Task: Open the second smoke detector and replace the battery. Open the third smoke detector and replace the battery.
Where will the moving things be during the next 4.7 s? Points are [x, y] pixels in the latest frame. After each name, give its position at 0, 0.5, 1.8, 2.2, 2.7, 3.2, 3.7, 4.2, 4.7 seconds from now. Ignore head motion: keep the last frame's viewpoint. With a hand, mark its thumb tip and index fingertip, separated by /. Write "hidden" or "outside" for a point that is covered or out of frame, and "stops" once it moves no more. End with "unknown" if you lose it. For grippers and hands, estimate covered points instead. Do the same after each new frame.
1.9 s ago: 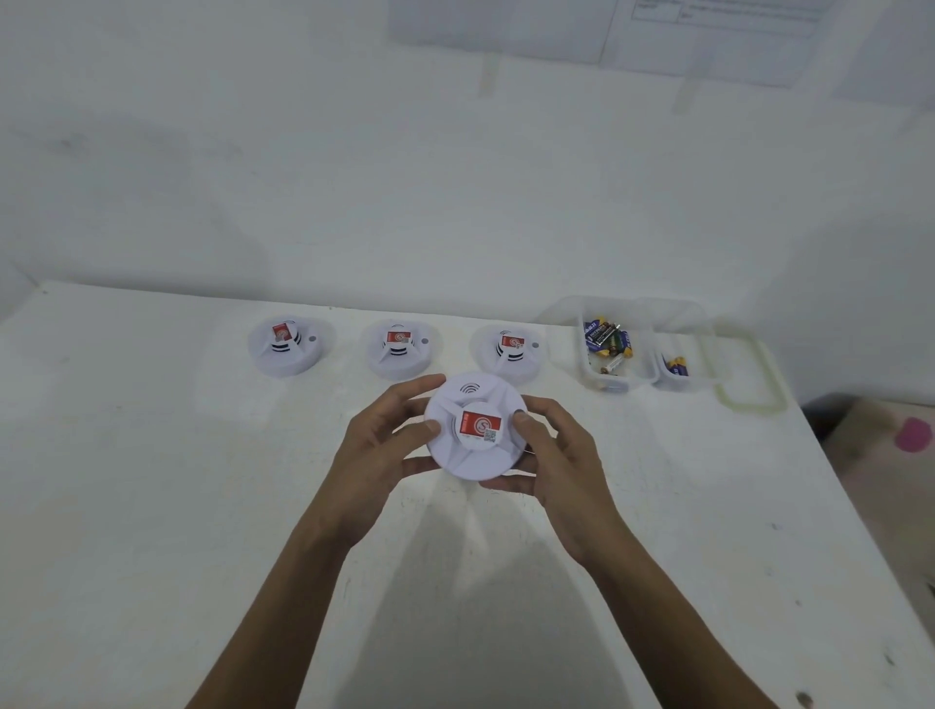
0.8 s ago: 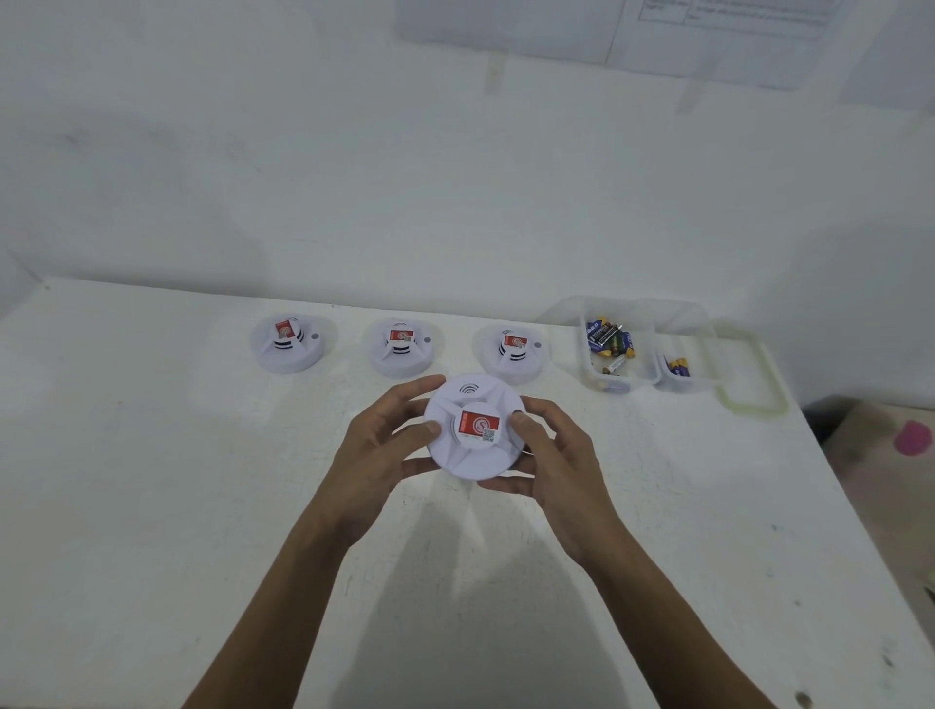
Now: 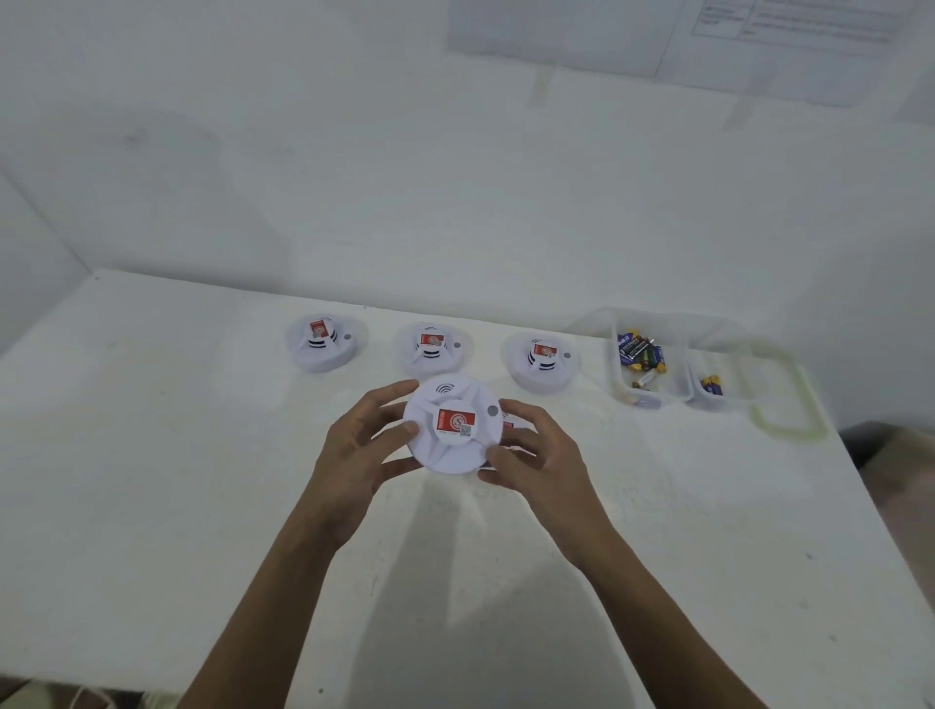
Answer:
white round smoke detector: [453, 422] [387, 424] stops
white round smoke detector: [542, 360] [542, 360] [542, 360] [542, 360] [552, 349] [548, 383] [538, 449] [535, 460] [520, 465]
white plastic mounting plate: hidden hidden hidden hidden hidden hidden [576, 441] [579, 462] [558, 474]
left hand: [416, 420]/[419, 386] [351, 420]/[358, 404] [467, 363]/[478, 347] [523, 356]/[516, 338] [530, 346]/[540, 355] [562, 348]/[530, 354] [489, 410]/[545, 404] [516, 427]/[552, 416] [506, 446]/[527, 423]
right hand: [487, 446]/[495, 405] [415, 432]/[412, 425] [548, 375]/[537, 364] [572, 370]/[578, 356] [564, 369]/[566, 351] [557, 409]/[571, 375] [534, 475]/[568, 431] [502, 471]/[575, 415] [488, 477]/[561, 412]

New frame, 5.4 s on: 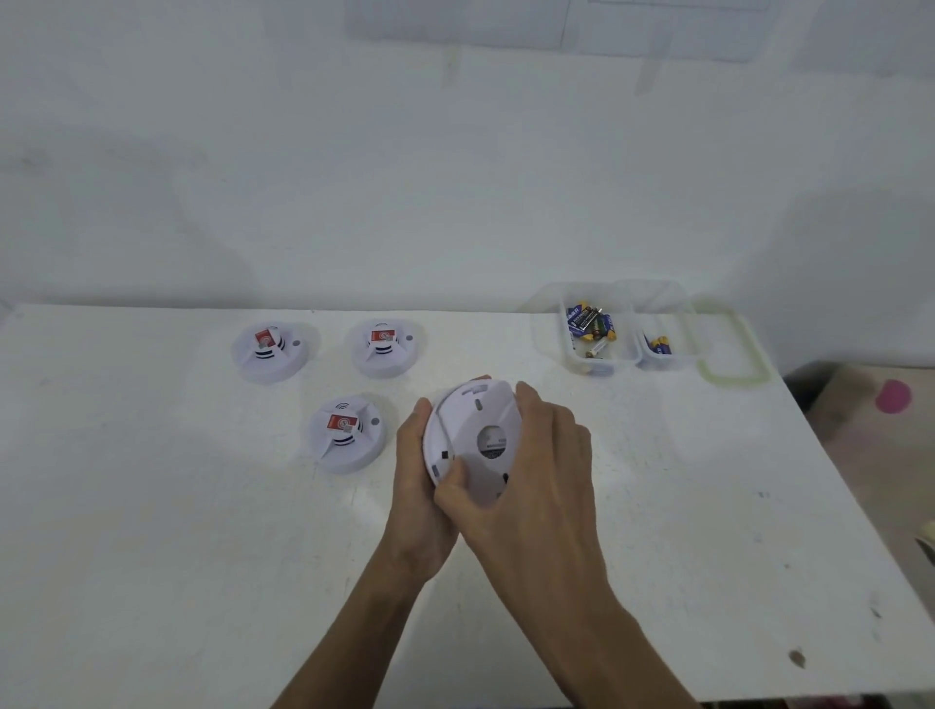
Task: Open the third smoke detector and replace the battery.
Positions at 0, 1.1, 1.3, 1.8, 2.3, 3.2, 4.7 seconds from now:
white round smoke detector: [475, 440] [445, 437] [445, 434] [449, 436] [450, 442] [452, 454] [431, 424]
white plastic mounting plate: [489, 440] [553, 493] [552, 495] [555, 508] stops
black AA battery: hidden [450, 451] [449, 448] [454, 450] [443, 460] [472, 466] [505, 457]
left hand: [426, 422]/[487, 402] [411, 400]/[464, 386] [403, 401]/[467, 385] [416, 399]/[466, 385] [405, 411]/[464, 389] [423, 410]/[474, 409] [373, 399]/[427, 367]
right hand: [446, 464]/[511, 392] [564, 490]/[562, 499] [562, 491]/[575, 494] [555, 459]/[554, 455] [457, 471]/[452, 454] [455, 473]/[440, 458] [452, 439]/[463, 431]

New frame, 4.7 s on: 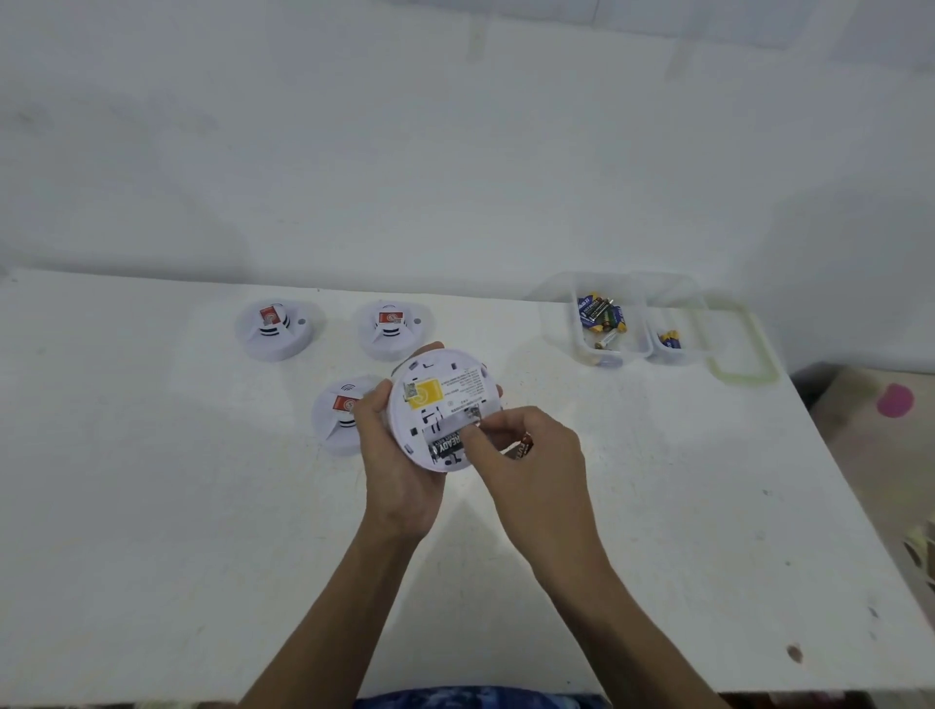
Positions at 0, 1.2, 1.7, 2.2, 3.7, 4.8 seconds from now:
white round smoke detector: [444, 409] [457, 419] [548, 402] [642, 384] [616, 374] [604, 381]
black AA battery: [520, 446] [561, 429] [697, 343] hidden hidden hidden
black AA battery: [451, 443] [538, 417] [704, 333] hidden hidden hidden
left hand: [387, 381]/[441, 351] [411, 391]/[448, 366] [512, 377]/[554, 350] [619, 358]/[648, 336] [588, 356]/[606, 332] [590, 359]/[589, 341]
right hand: [467, 425]/[478, 417] [516, 422]/[537, 403] [685, 344]/[682, 331] [685, 320]/[675, 311] [616, 304]/[606, 290] [608, 319]/[589, 295]

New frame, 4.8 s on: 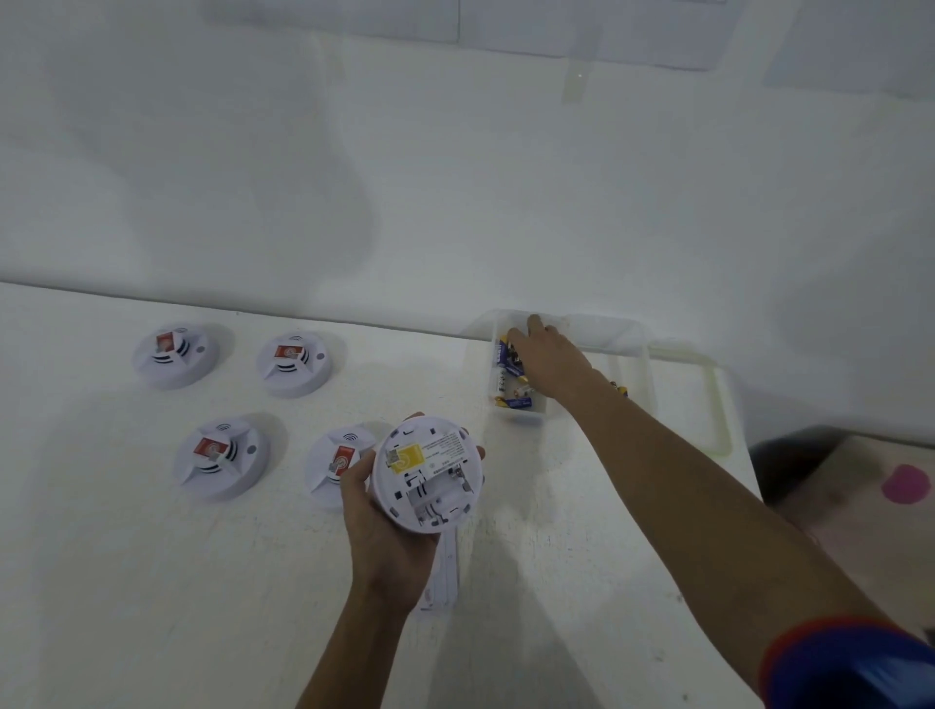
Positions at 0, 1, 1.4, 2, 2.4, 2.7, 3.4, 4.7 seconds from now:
white round smoke detector: [427, 472] [418, 479] [415, 469] [324, 474] [251, 486] [227, 496] [220, 480] [247, 470]
black AA battery: hidden hidden [536, 338] [420, 410] [277, 478] [207, 498] [189, 481] [201, 489]
black AA battery: hidden hidden [530, 357] [375, 440] [254, 502] [184, 523] hidden hidden
left hand: [394, 451]/[436, 415] [390, 455]/[429, 419] [367, 446]/[419, 414] [282, 451]/[341, 414] [208, 452]/[264, 437] [181, 457]/[223, 453] [187, 424]/[248, 434] [192, 434]/[249, 426]
right hand: [538, 366]/[520, 337] [530, 351]/[521, 342] [533, 341]/[531, 326] [401, 422]/[390, 383] [269, 490]/[267, 441] [186, 508]/[212, 456] [179, 487]/[177, 448] [183, 478]/[157, 478]

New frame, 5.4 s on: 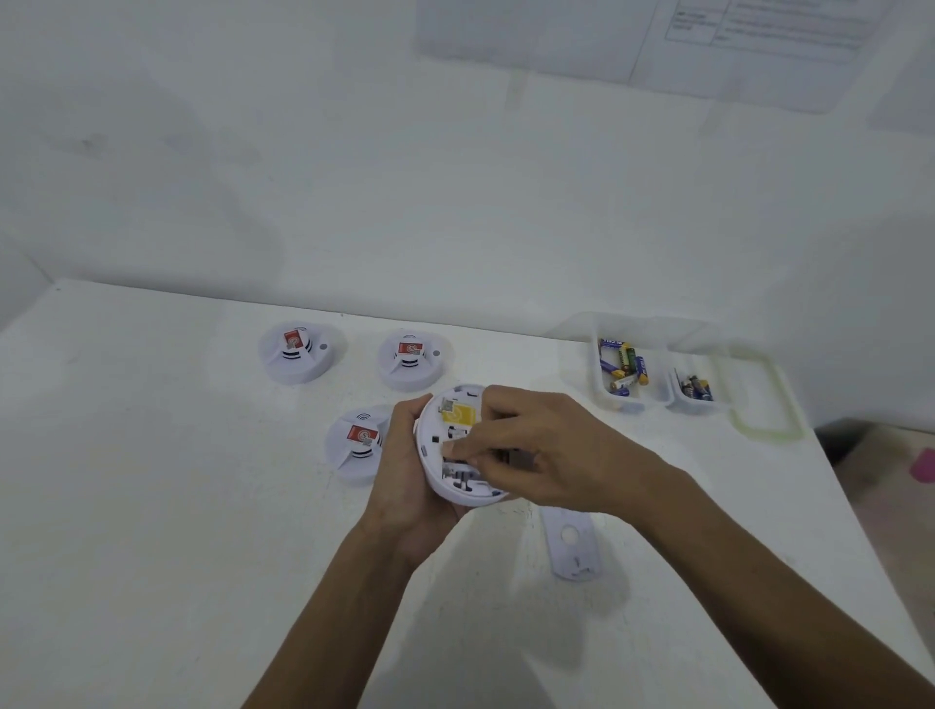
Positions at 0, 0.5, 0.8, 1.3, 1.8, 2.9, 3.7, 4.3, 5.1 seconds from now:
white round smoke detector: [466, 444] [454, 431] [444, 425] [436, 414] [444, 412] [450, 437] [462, 453] [468, 460] [470, 463]
white plastic mounting plate: [570, 537] [570, 537] [570, 537] [570, 537] [570, 537] [570, 537] [573, 499] [500, 449] [478, 462]
black AA battery: [464, 443] [457, 441] [444, 435] [444, 424] [450, 424] [456, 449] [467, 466] [457, 477] hidden
black AA battery: hidden [491, 421] [480, 426] [458, 434] [456, 441] [459, 468] [469, 483] [462, 497] hidden
left hand: [427, 409]/[482, 421] [426, 404]/[469, 415] [395, 398]/[446, 384] [388, 390]/[432, 366] [396, 387]/[447, 366] [413, 405]/[466, 381] [426, 419]/[480, 399] [427, 421]/[479, 409] [416, 427]/[469, 417]
right hand: [471, 453]/[447, 452] [484, 429]/[467, 398] [492, 428]/[465, 408] [471, 435]/[482, 418] [471, 442]/[486, 437] [576, 487]/[593, 473] [562, 502]/[568, 528] [462, 473]/[495, 426] [442, 486]/[478, 445]

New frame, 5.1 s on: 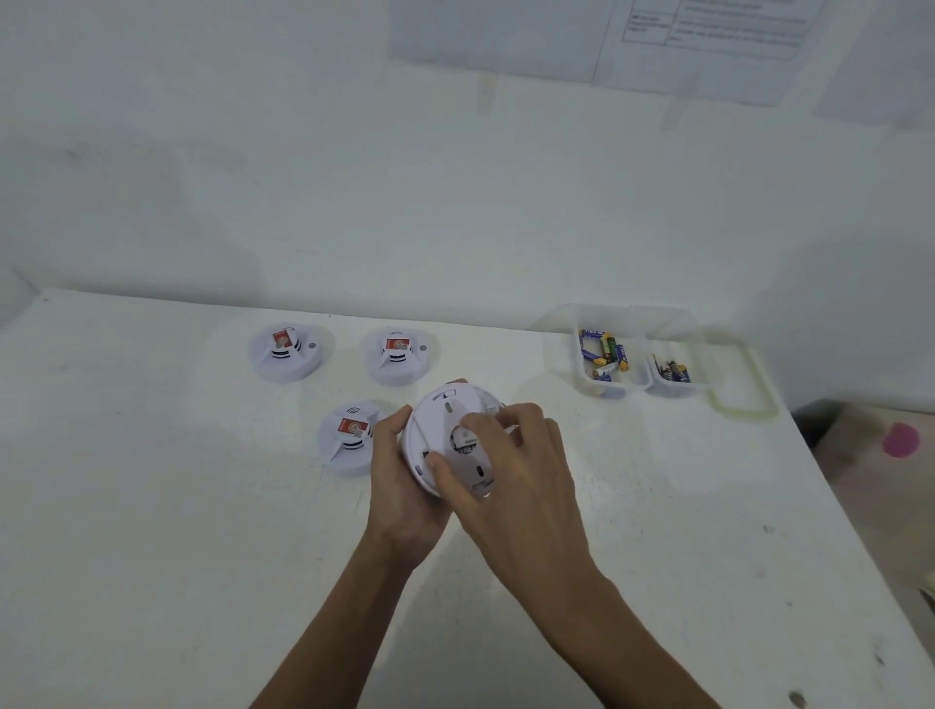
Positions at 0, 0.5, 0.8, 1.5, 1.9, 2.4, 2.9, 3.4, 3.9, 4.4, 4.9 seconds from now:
white round smoke detector: [456, 440] [458, 437] [457, 431] [452, 419] [448, 422] [474, 401] [488, 402] [492, 412] [493, 414] [497, 411] [501, 398]
white plastic mounting plate: [463, 439] [466, 437] [467, 431] [462, 421] [456, 420] hidden hidden hidden hidden hidden hidden
left hand: [403, 409]/[453, 396] [408, 409]/[459, 392] [413, 405]/[461, 388] [413, 392]/[451, 371] [400, 391]/[452, 376] [417, 368]/[445, 366] [444, 394]/[449, 361] [452, 409]/[450, 371] [452, 410]/[451, 372] [457, 407]/[455, 369] [461, 392]/[454, 363]
right hand: [429, 460]/[462, 422] [425, 444]/[466, 407] [427, 429]/[475, 393] [421, 415]/[470, 392] [499, 424]/[470, 412] [490, 405]/[486, 378] [525, 398]/[521, 374] [529, 397]/[521, 392] [530, 399]/[523, 394] [533, 399]/[526, 392] [536, 398]/[534, 377]

